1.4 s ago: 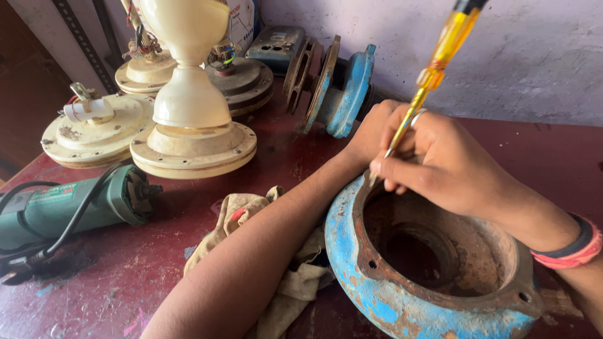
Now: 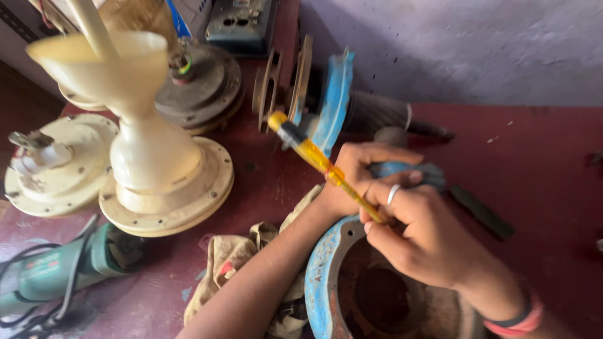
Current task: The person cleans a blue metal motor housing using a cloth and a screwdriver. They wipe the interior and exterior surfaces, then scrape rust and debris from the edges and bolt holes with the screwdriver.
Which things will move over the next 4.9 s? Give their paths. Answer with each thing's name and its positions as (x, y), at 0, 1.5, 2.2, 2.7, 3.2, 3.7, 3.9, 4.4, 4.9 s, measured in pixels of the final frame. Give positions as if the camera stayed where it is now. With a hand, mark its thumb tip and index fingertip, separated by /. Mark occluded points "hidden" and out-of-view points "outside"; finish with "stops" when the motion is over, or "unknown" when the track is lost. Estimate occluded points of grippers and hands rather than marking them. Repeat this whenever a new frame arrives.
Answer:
blue metal motor housing: (388, 278) (394, 277) (394, 277) (394, 277) (394, 277) (400, 277) (398, 274) (390, 272) (376, 242)
yellow screwdriver: (334, 175) (394, 99) (410, 95) (591, 201) (514, 264) (566, 257) stops
beige cloth rag: (247, 278) (267, 271) (286, 281) (273, 315) (287, 260) stops
dark green sandpaper strip: (481, 212) (481, 212) (481, 212) (481, 212) (481, 212) (481, 212) (481, 212) (489, 223) (494, 231)
left hand: (414, 180)/(413, 159) (252, 221)/(252, 223) (343, 253)/(350, 217) (247, 297)/(249, 273) (353, 304)/(305, 238) (365, 308)/(346, 236) (362, 308)/(345, 234) (339, 277)/(340, 201) (330, 218)/(333, 179)
right hand: (372, 224)/(369, 221) (387, 171)/(385, 179) (398, 168)/(394, 172) (552, 245)/(546, 261) (498, 302)/(517, 322) (398, 187)/(412, 166) (393, 192)/(409, 175) (430, 206)/(452, 199) (481, 239)/(492, 222)

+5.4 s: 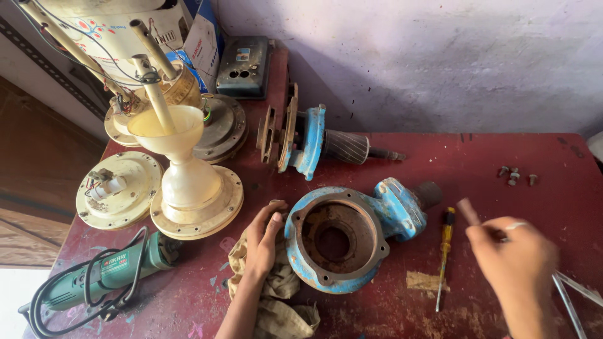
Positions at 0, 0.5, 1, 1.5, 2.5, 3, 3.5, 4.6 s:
yellow screwdriver: (446, 247) (446, 247) (446, 247) (446, 247) (446, 247) (446, 247) (446, 247) (463, 249)
dark green sandpaper strip: (470, 214) (327, 189) (330, 187) (327, 192) (333, 198) (340, 196) (348, 197) (252, 239)
left hand: (281, 213)/(284, 201) (319, 214)/(320, 178) (325, 201)/(320, 191) (326, 192)/(315, 190) (328, 194)/(320, 191) (336, 189)/(325, 187) (342, 189)/(339, 185) (264, 229)/(259, 219)
right hand: (469, 226)/(478, 223) (349, 195)/(335, 186) (332, 195)/(340, 193) (339, 194)/(341, 184) (349, 183)/(348, 179) (351, 182)/(350, 180) (354, 178)/(353, 176) (458, 275)/(458, 279)

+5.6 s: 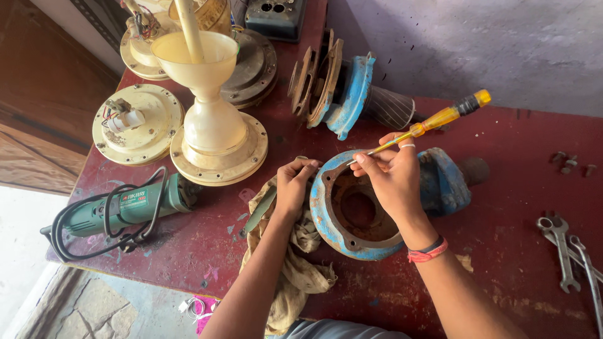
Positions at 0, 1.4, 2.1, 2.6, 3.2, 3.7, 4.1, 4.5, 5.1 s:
yellow screwdriver: (418, 129) (416, 127) (391, 121) (396, 122) (404, 123) (397, 121) (419, 123) (393, 121) (411, 121)
right hand: (364, 155)/(382, 142) (360, 154)/(373, 140) (352, 160)/(359, 147) (356, 156)/(365, 145) (354, 154)/(366, 143) (354, 156)/(365, 143) (361, 153)/(371, 142) (353, 156)/(362, 144) (358, 153)/(366, 144)

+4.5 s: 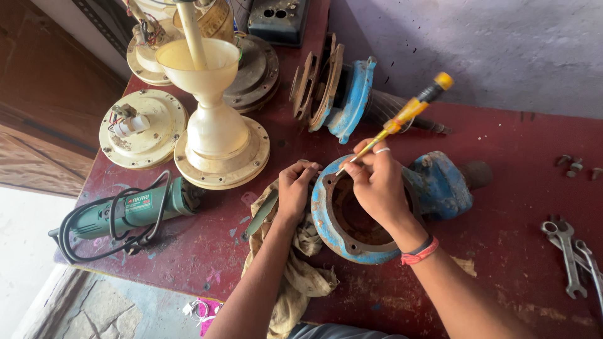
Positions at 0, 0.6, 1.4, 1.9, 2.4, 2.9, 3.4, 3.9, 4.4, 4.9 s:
yellow screwdriver: (392, 125) (410, 125) (409, 126) (400, 127) (391, 128) (391, 121) (401, 122) (406, 126) (413, 128) (396, 129)
left hand: (315, 163)/(323, 168) (316, 164)/(322, 168) (316, 164)/(322, 168) (317, 165)/(324, 169) (320, 166)/(331, 160) (327, 165)/(344, 151) (327, 169)/(347, 157) (328, 168)/(344, 153) stops

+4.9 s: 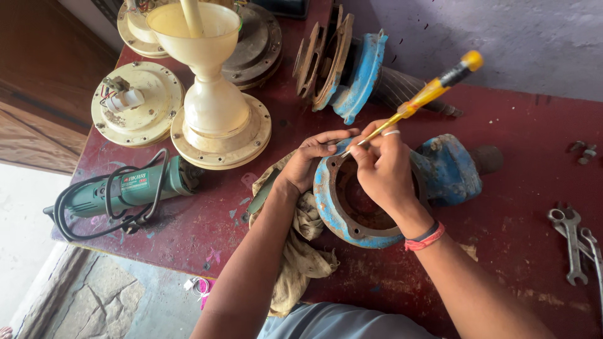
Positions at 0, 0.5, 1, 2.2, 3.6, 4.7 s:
yellow screwdriver: (407, 109) (403, 107) (406, 103) (432, 103) (423, 95) (424, 98)
right hand: (358, 143)/(371, 131) (358, 144)/(369, 132) (363, 138)/(375, 125) (369, 133)/(380, 123) (368, 130)/(379, 118) (367, 132)/(376, 126)

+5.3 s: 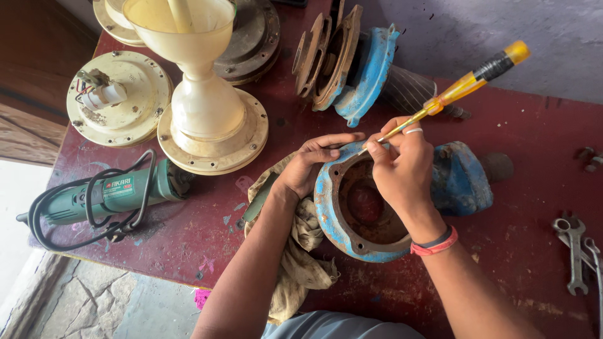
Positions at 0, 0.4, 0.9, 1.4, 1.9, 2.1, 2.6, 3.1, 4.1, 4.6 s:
yellow screwdriver: (433, 106) (408, 115) (406, 113) (396, 116) (404, 115) (410, 111) (413, 112) (414, 116) (412, 112) (452, 108)
beige cloth rag: (298, 250) (298, 250) (298, 250) (298, 250) (298, 250) (298, 250) (298, 250) (298, 250) (317, 266) (319, 251)
dark green sandpaper strip: (258, 202) (258, 201) (259, 201) (259, 201) (260, 202) (257, 204) (252, 205) (225, 209) (181, 236) (181, 236)
left hand: (336, 155)/(354, 137) (337, 155)/(355, 136) (336, 154)/(356, 142) (336, 152)/(357, 139) (335, 154)/(355, 141) (336, 154)/(355, 139) (324, 154)/(330, 140) (228, 205)/(223, 191) (330, 177)/(327, 166) (352, 166)/(323, 143)
right hand: (367, 142)/(379, 131) (361, 147)/(370, 138) (358, 150)/(368, 138) (348, 158)/(355, 156) (353, 158)/(360, 147) (353, 156)/(360, 146) (358, 152)/(371, 143) (359, 157)/(370, 150) (357, 155)/(370, 145) (382, 144)/(398, 132)

